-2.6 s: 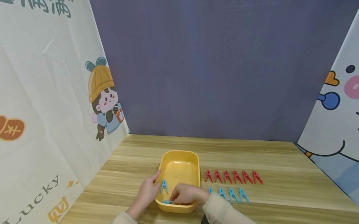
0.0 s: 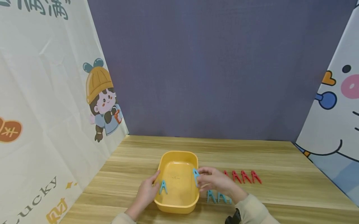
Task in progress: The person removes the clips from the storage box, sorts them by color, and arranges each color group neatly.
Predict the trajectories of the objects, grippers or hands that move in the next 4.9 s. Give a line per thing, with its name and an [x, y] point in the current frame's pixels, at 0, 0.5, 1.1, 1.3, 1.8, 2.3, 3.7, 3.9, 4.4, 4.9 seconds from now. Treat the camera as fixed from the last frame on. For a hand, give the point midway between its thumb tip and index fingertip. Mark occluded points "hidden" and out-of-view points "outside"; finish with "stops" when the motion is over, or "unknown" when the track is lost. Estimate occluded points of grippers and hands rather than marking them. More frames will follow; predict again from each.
blue clothespin: [196, 176] [207, 173] [219, 174] [223, 174] [232, 173] [239, 176] [253, 193] [253, 193] stops
right hand: [198, 179] [208, 175] [222, 177] [226, 177] [235, 175] [241, 176] [254, 191] [255, 192] [254, 193] [254, 189]

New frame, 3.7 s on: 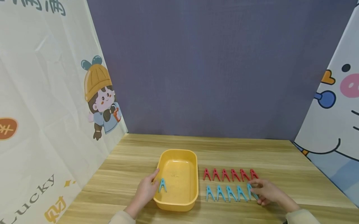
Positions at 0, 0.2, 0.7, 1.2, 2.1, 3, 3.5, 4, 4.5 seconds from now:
right hand: [253, 189] [253, 190] [252, 191] [252, 187] [208, 164] [179, 171] [173, 176] [167, 181] [164, 184]

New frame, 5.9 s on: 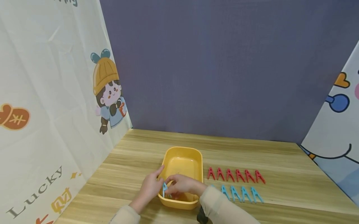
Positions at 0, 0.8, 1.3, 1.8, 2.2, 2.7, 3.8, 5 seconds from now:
blue clothespin: [165, 189] [185, 173] [192, 172] [199, 170] [203, 168] [217, 170] [239, 173] [259, 179]
right hand: [165, 192] [185, 174] [193, 173] [200, 170] [204, 168] [218, 170] [241, 172] [262, 177]

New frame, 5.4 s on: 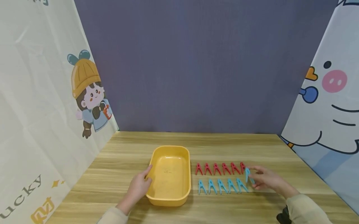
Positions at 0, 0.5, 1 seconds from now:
blue clothespin: [248, 175] [251, 181] [251, 182]
right hand: [251, 173] [253, 179] [252, 181]

